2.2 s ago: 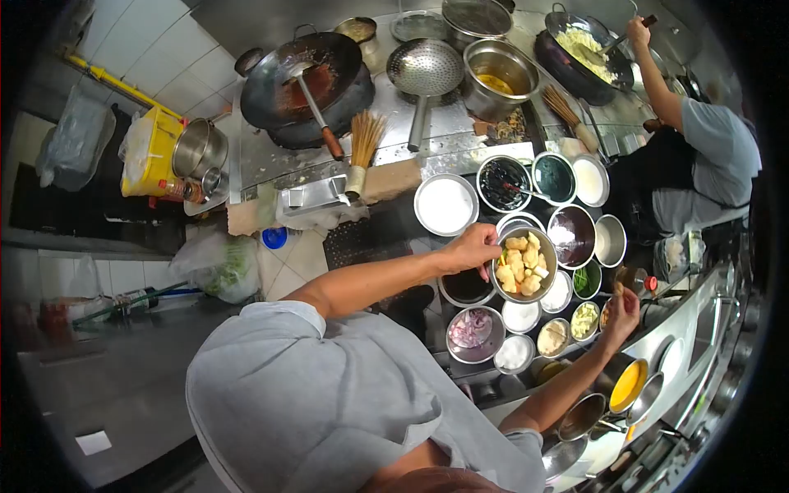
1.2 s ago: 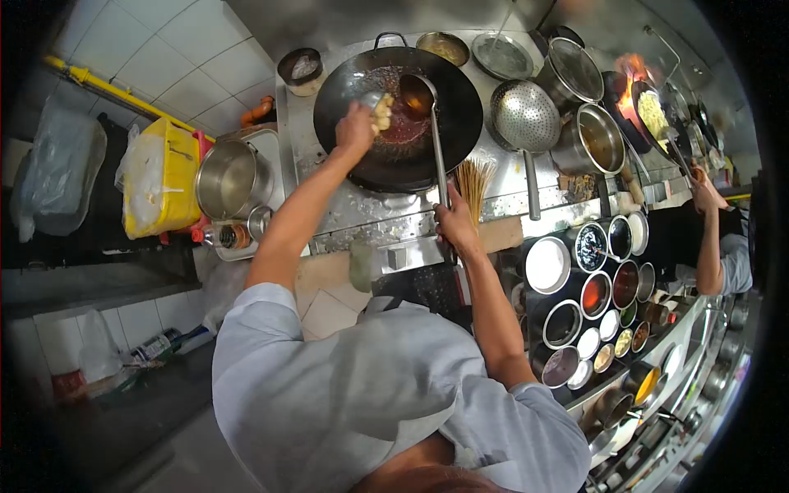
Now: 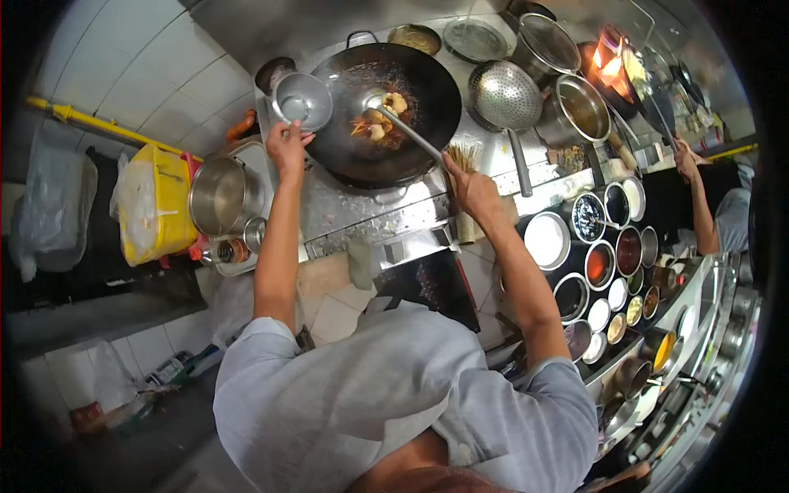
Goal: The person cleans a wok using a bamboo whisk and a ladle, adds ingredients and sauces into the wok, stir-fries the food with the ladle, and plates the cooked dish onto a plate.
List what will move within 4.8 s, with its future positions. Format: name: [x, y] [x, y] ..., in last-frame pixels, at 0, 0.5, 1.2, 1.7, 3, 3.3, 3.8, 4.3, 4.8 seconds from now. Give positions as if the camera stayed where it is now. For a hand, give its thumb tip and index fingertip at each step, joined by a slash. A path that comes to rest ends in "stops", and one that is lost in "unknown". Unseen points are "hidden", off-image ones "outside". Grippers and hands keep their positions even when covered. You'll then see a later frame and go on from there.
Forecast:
long steel ladle: [417, 138] [449, 160] [449, 160] [438, 147] [474, 52] [498, 19] [495, 54] [521, 90] [561, 284]
small steel bowl: [302, 102] [562, 270] [505, 459] stops
left hand: [298, 121]/[296, 130] [540, 278]/[534, 277] [539, 362]/[539, 355] [428, 199]/[416, 179] [370, 266]/[357, 260] [365, 286]/[354, 284] [373, 286]/[363, 279] [365, 259]/[358, 249] [503, 257]/[500, 255]
right hand: [462, 181]/[447, 152] [557, 305]/[560, 290] [521, 441]/[515, 432] [485, 230]/[506, 197] [506, 82]/[507, 54] [511, 36]/[509, 27] [501, 58]/[492, 57] [535, 131]/[534, 113] [533, 352]/[553, 325]

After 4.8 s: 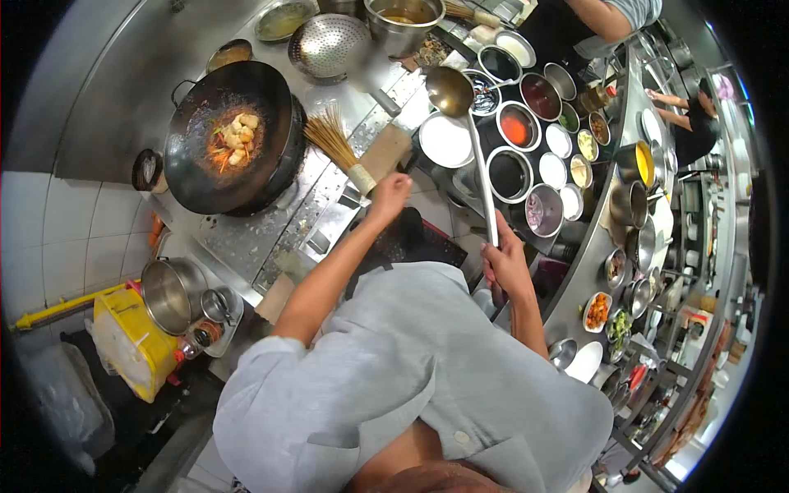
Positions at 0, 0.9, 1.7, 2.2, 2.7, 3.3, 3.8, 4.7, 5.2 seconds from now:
long steel ladle: [481, 166] [496, 203] [498, 203] [502, 200] [479, 178] [265, 137] [269, 128] [268, 117] [245, 124]
green cloth: [293, 263] [293, 263] [293, 263] [293, 263] [289, 267] [284, 273] [274, 186] stops
batch of fried food chunks and vegetables: [234, 141] [234, 141] [234, 141] [234, 141] [234, 141] [234, 141] [242, 160] [237, 146] [235, 142]
left hand: [408, 180]/[407, 180] [434, 163]/[435, 164] [435, 161]/[435, 163] [432, 159]/[432, 160] [312, 240]/[282, 234] [284, 267]/[281, 265] [262, 177]/[266, 177] stops
right hand: [485, 248]/[490, 210] [502, 271]/[504, 232] [501, 266]/[505, 230] [507, 262]/[506, 229] [507, 265]/[505, 227] [328, 165]/[308, 139] [349, 134]/[313, 118] [352, 136]/[324, 115] [293, 140]/[274, 123]

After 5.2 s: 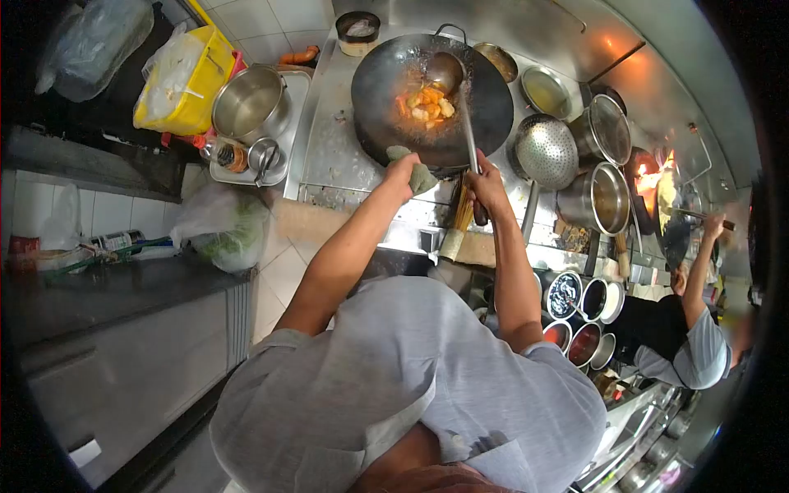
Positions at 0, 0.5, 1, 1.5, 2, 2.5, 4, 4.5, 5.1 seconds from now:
black wok: [433, 101] [429, 115] [434, 126] [428, 131] [431, 101] [432, 101] [431, 133] [431, 101] [433, 101]
long steel ladle: [467, 127] [473, 176] [473, 163] [482, 144] [482, 144] [442, 143] [482, 152] [480, 144] [465, 141]
green cloth: [414, 171] [418, 181] [407, 205] [411, 228] [413, 170] [413, 172] [411, 227] [414, 172] [411, 171]
batch of fried food chunks and vegetables: [425, 106] [426, 125] [441, 82] [441, 70] [429, 101] [414, 110] [444, 71] [431, 103] [421, 117]
left hand: [419, 158]/[416, 160] [420, 165]/[418, 167] [412, 198]/[412, 196] [416, 215]/[415, 211] [417, 157]/[408, 165] [417, 160]/[416, 160] [415, 211]/[416, 207] [425, 162]/[419, 165] [417, 160]/[413, 162]
right hand: [470, 177]/[474, 149] [515, 251]/[510, 203] [508, 248]/[507, 199] [514, 232]/[512, 189] [487, 201]/[498, 173] [461, 199]/[460, 166] [515, 240]/[512, 191] [480, 202]/[493, 174] [508, 209]/[496, 170]

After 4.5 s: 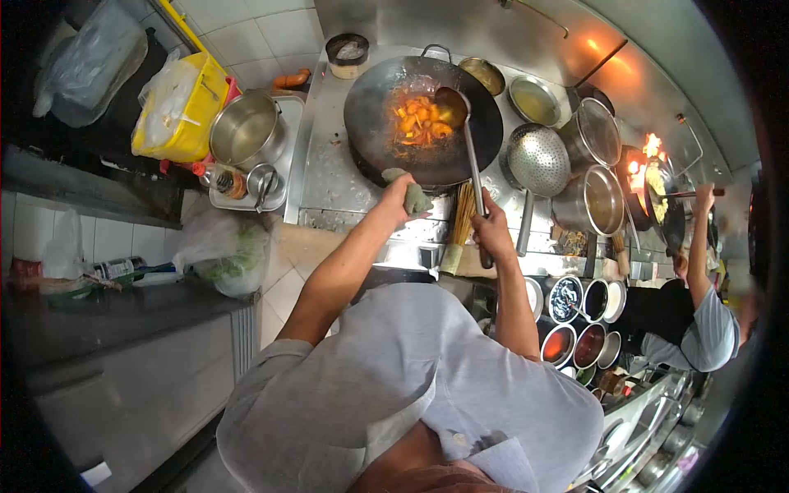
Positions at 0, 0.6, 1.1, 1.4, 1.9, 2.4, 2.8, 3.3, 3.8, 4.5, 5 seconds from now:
black wok: [423, 120] [424, 121] [423, 147] [426, 138] [425, 139] [424, 122] [424, 124] [419, 139] [425, 149] [425, 128] [427, 136]
long steel ladle: [472, 160] [457, 158] [472, 168] [469, 193] [475, 168] [480, 153] [464, 138] [459, 195] [470, 183] stops
green cloth: [411, 192] [408, 189] [408, 243] [405, 210] [407, 218] [408, 192] [409, 190] [412, 207] [405, 228] [405, 194] [407, 203]
batch of fried food chunks and vegetables: [423, 121] [413, 138] [430, 95] [421, 126] [416, 103] [418, 117] [413, 122] [420, 136] [434, 111] [420, 115] [418, 128]
left hand: [421, 181]/[415, 185] [412, 179]/[409, 181] [414, 233]/[415, 229] [412, 195]/[410, 198] [412, 207]/[413, 207] [412, 180]/[411, 182] [413, 178]/[411, 179] [416, 190]/[415, 192] [409, 218]/[411, 216] [409, 183]/[408, 184] [413, 196]/[410, 196]
right hand: [476, 216]/[487, 188] [504, 220]/[489, 184] [510, 242]/[502, 201] [518, 268]/[510, 223] [518, 255]/[513, 210] [476, 217]/[488, 190] [469, 180]/[475, 152] [511, 262]/[502, 224] [509, 258]/[507, 216] [509, 261]/[509, 221] [505, 245]/[500, 205]

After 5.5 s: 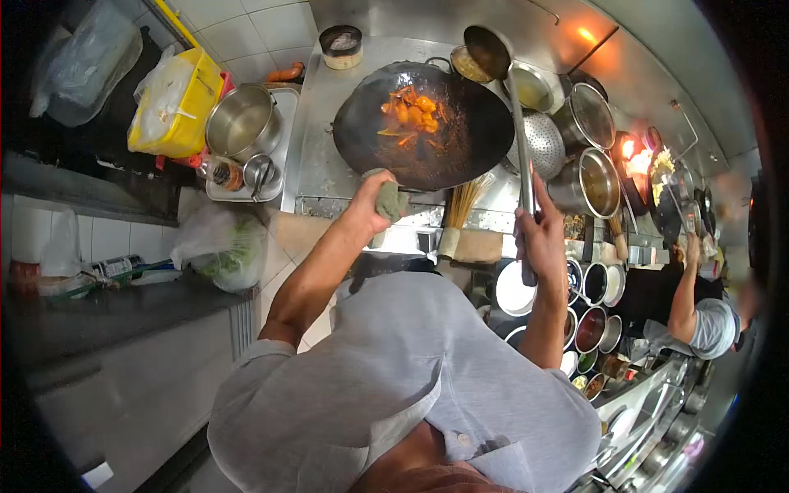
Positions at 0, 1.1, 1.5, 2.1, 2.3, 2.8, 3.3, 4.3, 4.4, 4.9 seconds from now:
black wok: [423, 126] [453, 171] [507, 334] [473, 450] [468, 450] [465, 464] [471, 464] [465, 475] [466, 474] [470, 486]
long steel ladle: [520, 136] [462, 238] [447, 415] outside outside outside outside outside outside outside
green cloth: [388, 197] [361, 234] [376, 309] [400, 362] [405, 365] [409, 385] [414, 390] [417, 407] [420, 406] [422, 420]
batch of fried food chunks and vegetables: [413, 113] [482, 144] [535, 358] outside outside outside stops
left hand: [393, 176]/[396, 177] [374, 233]/[378, 229] [395, 313]/[400, 315] [411, 377]/[419, 375] [412, 379]/[420, 378] [419, 398]/[424, 397] [422, 402]/[427, 401] [425, 419]/[429, 416] [427, 419]/[431, 416] [428, 431]/[436, 430]
right hand: [519, 213]/[532, 176] [432, 322]/[451, 287] [382, 444]/[416, 420] [259, 479]/[297, 489] [258, 475]/[288, 487] [280, 466]/[301, 480] [278, 473]/[298, 487] [274, 462]/[294, 485] [273, 466]/[293, 489] [291, 466]/[323, 489]

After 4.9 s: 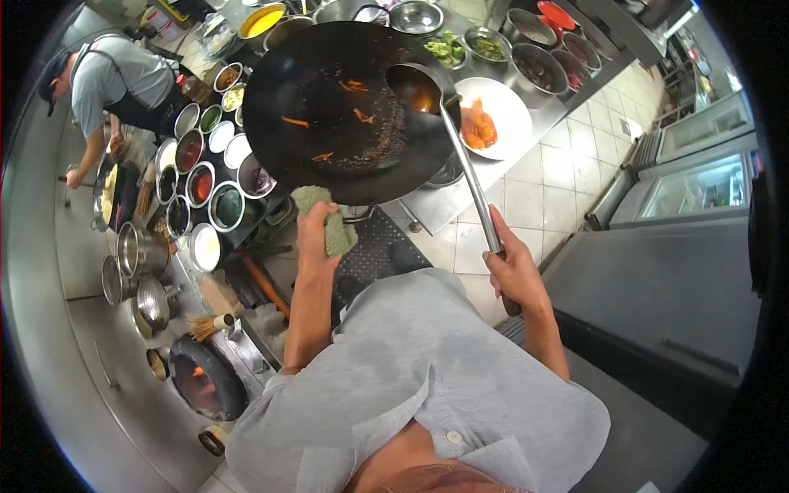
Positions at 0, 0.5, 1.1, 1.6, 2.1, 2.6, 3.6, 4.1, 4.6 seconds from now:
black wok: [351, 112] [385, 79] [386, 75] [391, 67] [401, 63] [398, 56] [239, 222] [215, 360] [206, 362]
long steel ladle: [465, 163] [476, 153] [481, 163] [497, 168] [515, 169] [525, 167] [310, 163] [190, 288] [159, 325]
green cloth: [327, 219] [339, 182] [337, 179] [345, 172] [360, 160] [362, 149] [287, 304] [275, 369] [254, 356]
left hand: [330, 206]/[328, 199] [350, 170]/[345, 161] [344, 166]/[339, 154] [353, 159]/[345, 148] [366, 146]/[358, 136] [367, 135]/[355, 126] [276, 295]/[282, 290] [261, 370]/[265, 368] [243, 357]/[246, 357]
right hand: [491, 258]/[495, 207] [515, 234]/[507, 198] [534, 232]/[522, 204] [535, 241]/[528, 214] [543, 246]/[541, 218] [544, 252]/[548, 220] [394, 195]/[369, 178] [234, 274]/[225, 274] [156, 320]/[155, 316]

